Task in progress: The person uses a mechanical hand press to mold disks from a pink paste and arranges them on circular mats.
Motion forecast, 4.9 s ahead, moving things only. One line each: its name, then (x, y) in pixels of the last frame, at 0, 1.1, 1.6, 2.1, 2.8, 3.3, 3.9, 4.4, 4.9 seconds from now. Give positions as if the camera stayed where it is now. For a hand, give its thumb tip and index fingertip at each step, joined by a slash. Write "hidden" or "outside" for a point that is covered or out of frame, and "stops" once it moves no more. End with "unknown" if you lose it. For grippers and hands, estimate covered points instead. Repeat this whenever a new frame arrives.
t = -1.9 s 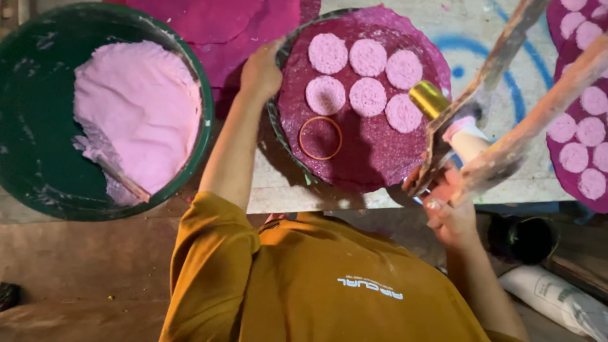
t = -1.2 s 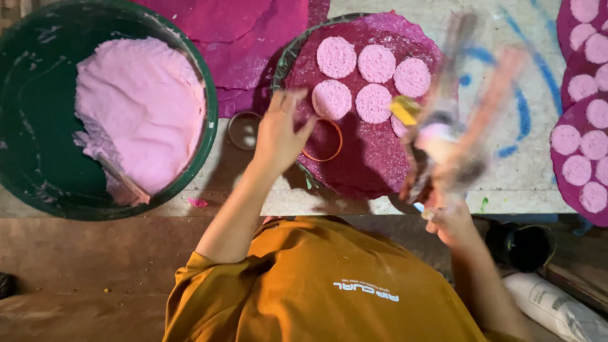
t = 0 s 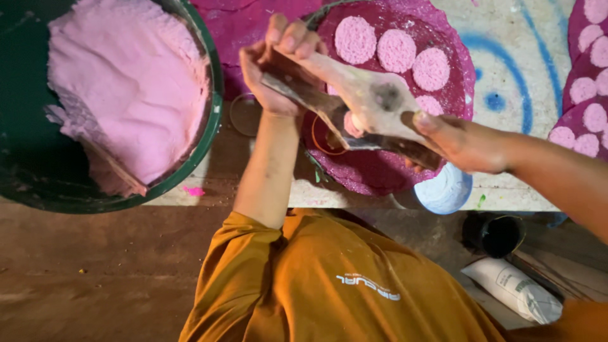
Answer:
wooden hand press with brass nozzle: (361, 112) (355, 111) (362, 95) (457, 112) (522, 172) (427, 129) (406, 119) (392, 111) (406, 109)
orange ring mold: (331, 135) (331, 135) (331, 135) (342, 135) (378, 141) stops
left hand: (245, 47)/(272, 45) (258, 34)/(284, 43) (281, 14)/(302, 27) (349, 164)/(331, 100) (380, 155)/(369, 127) (365, 33)/(400, 52) (341, 54)/(356, 73) (330, 36)/(346, 59) (352, 39)/(367, 60)
right hand: (420, 117)/(406, 151) (400, 120)/(399, 158) (402, 115)/(401, 141) (496, 177)/(434, 157) (537, 229)/(482, 180) (459, 144)/(438, 176) (440, 137)/(440, 162) (421, 131)/(412, 137) (440, 131)/(432, 142)

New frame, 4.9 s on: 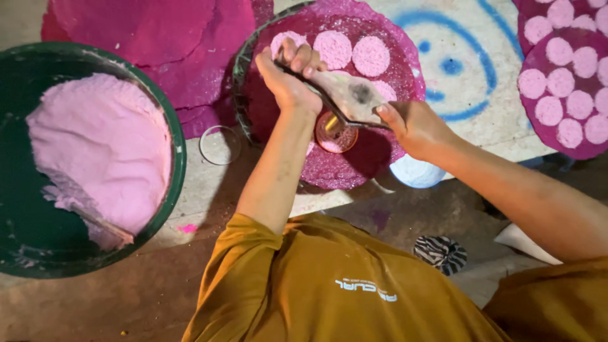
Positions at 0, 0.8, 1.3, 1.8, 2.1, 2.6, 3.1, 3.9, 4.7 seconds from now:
wooden hand press with brass nozzle: (344, 97) (380, 75) (444, 102) (475, 125) (500, 134) (430, 177) outside outside outside
orange ring mold: (335, 132) (335, 132) (334, 131) (353, 127) (380, 135) (381, 145) (381, 159) stops
paste spatula with wooden handle: (105, 224) (105, 224) (105, 224) (105, 224) (105, 224) (105, 224) (105, 224) (105, 224) (130, 157)
left hand: (271, 50)/(291, 64) (316, 137)/(322, 104) (318, 154)/(328, 127) (362, 154)/(340, 101) (390, 160)/(373, 102) (413, 204)/(427, 153) (294, 297)/(312, 276) (11, 278)/outside outside
right hand: (382, 108)/(384, 119) (414, 105)/(396, 116) (460, 150)/(421, 162) (486, 166)/(444, 163) (509, 179)/(463, 174) (453, 221)/(445, 192) outside/(358, 310) (34, 200)/outside (105, 187)/(99, 183)

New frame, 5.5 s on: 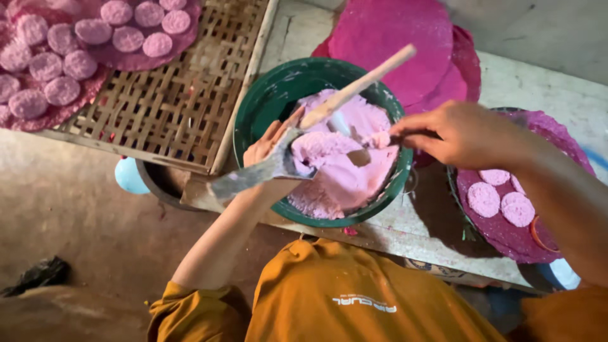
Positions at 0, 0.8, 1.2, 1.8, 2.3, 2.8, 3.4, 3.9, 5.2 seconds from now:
wooden hand press with brass nozzle: (295, 147) (309, 156) (295, 139) (293, 135) (260, 123) (279, 117) (309, 117) (444, 227) outside
paste spatula with wooden handle: (399, 139) (398, 164) (444, 143) (441, 134) (359, 133) (350, 144) (340, 153) stops
round magenta mat with paste disks: (518, 185) (518, 185) (518, 185) (518, 185) (518, 185) (518, 185) (518, 185) (518, 185) (464, 169)
round woven basket tray: (513, 182) (513, 182) (513, 182) (513, 182) (513, 182) (513, 182) (513, 182) (513, 182) (459, 164)
left hand: (317, 163)/(304, 112) (333, 157)/(327, 132) (316, 155)/(307, 114) (298, 139)/(295, 118) (289, 120)/(279, 100) (297, 128)/(280, 105) (311, 153)/(315, 135) (422, 248)/(431, 225) (392, 148)/(396, 123)
right hand: (405, 147)/(389, 135) (357, 175)/(347, 160) (404, 160)/(380, 146) (408, 149)/(376, 138) (386, 151)/(370, 125) (355, 156)/(342, 141) (369, 147)/(372, 118) (552, 296)/(590, 252) outside/(576, 242)

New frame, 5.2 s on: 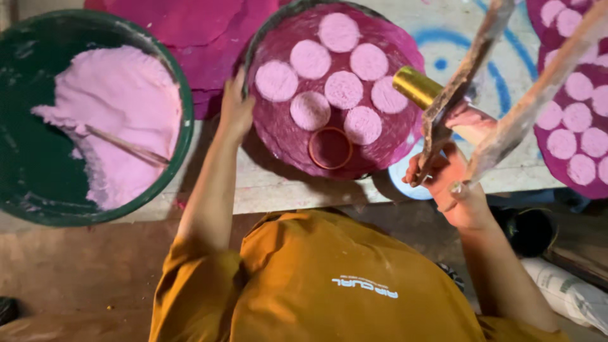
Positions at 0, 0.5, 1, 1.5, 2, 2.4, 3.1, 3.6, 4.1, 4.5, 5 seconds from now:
wooden hand press with brass nozzle: (465, 114) (345, 123) (315, 112) (322, 105) (312, 112) (320, 103) (250, 11) (209, 48) (223, 41) stops
orange ring mold: (331, 148) (331, 148) (331, 148) (331, 148) (331, 148) (331, 148) (331, 148) (331, 148) (346, 130) (347, 131) (334, 135)
round magenta mat with paste disks: (337, 90) (362, 96) stops
round woven basket tray: (333, 85) (359, 95) stops
left hand: (250, 98)/(240, 66) (236, 49)/(296, 26) (203, 63)/(222, 60) (237, 59)/(249, 60) (219, 58)/(236, 62) (232, 45)/(248, 50) (125, 172)/(128, 175) (284, 174)/(302, 152) (324, 149)/(340, 125) (352, 157)/(338, 102) (345, 156)/(320, 102)
right hand: (457, 189)/(429, 148) (407, 136)/(359, 155) (359, 107)/(372, 147) (361, 107)/(387, 136) (346, 115)/(363, 150) (356, 104)/(371, 138) (269, 45)/(272, 54) (237, 57)/(239, 28) (458, 160)/(464, 151) (444, 163)/(446, 154) (448, 164)/(452, 156)

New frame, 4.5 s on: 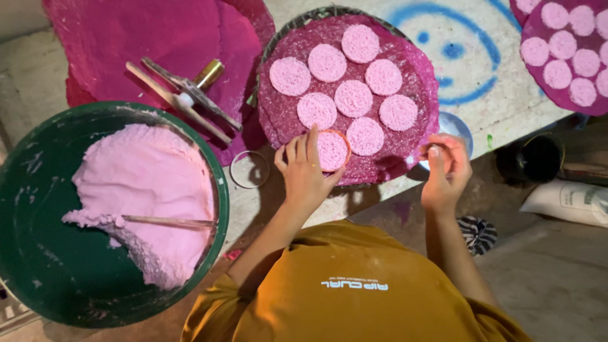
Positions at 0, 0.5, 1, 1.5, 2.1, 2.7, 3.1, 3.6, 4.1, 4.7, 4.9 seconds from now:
orange ring mold: (330, 150) (316, 161) (275, 205) (288, 204) stops
round magenta mat with paste disks: (350, 99) (350, 99) (350, 103) (361, 100) (339, 105) (338, 118) (350, 119) (417, 96) (548, 21) outside outside
left hand: (345, 169)/(313, 125) (336, 174)/(294, 134) (294, 217)/(263, 184) (302, 144)/(288, 123) (294, 126)/(282, 125) (278, 142)/(275, 122) (288, 141)/(282, 116) (365, 106)/(363, 72) (452, 28)/outside (448, 4)/outside (393, 80)/(387, 65)
right hand: (435, 150)/(434, 142) (439, 150)/(440, 141) (437, 117)/(436, 111) (436, 99)/(445, 89) (424, 84)/(430, 79) (413, 92)/(419, 89) (422, 85)/(428, 83) (499, 34)/(503, 33) outside outside (544, 16)/(537, 10)

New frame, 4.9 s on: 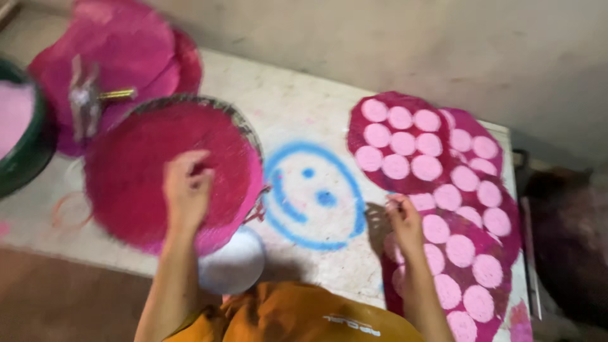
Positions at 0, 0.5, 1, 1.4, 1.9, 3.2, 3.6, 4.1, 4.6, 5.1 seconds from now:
wooden hand press with brass nozzle: (87, 97) (87, 97) (87, 97) (87, 97) (87, 97) (115, 110) (37, 79) (101, 153) (90, 159) (109, 167)
white ring mold: (80, 173) (80, 173) (80, 173) (89, 178) (78, 170) (124, 196) (113, 199) (112, 187) stops
round woven basket tray: (177, 171) (177, 171) (177, 171) (177, 171) (179, 175) (21, 149) stops
round crimson mesh mat: (169, 175) (169, 175) (126, 166) (161, 180) (153, 171) (20, 150) stops
left hand: (208, 174)/(201, 158) (116, 195)/(97, 180) (76, 223)/(69, 210) (101, 196)/(95, 184) (87, 192)/(85, 189) (45, 230)/(53, 215) (110, 198)/(111, 187) (26, 109)/(83, 105) (29, 108)/(47, 121) (61, 126)/(74, 139)
right hand: (388, 205)/(387, 197) (307, 219)/(307, 209) (249, 178)/(259, 176) (270, 208)/(288, 203) (271, 181)/(279, 179) (117, 126)/(136, 107) (47, 123)/(69, 121) (157, 187)/(160, 214) (137, 168)/(157, 203) (139, 175)/(167, 197)

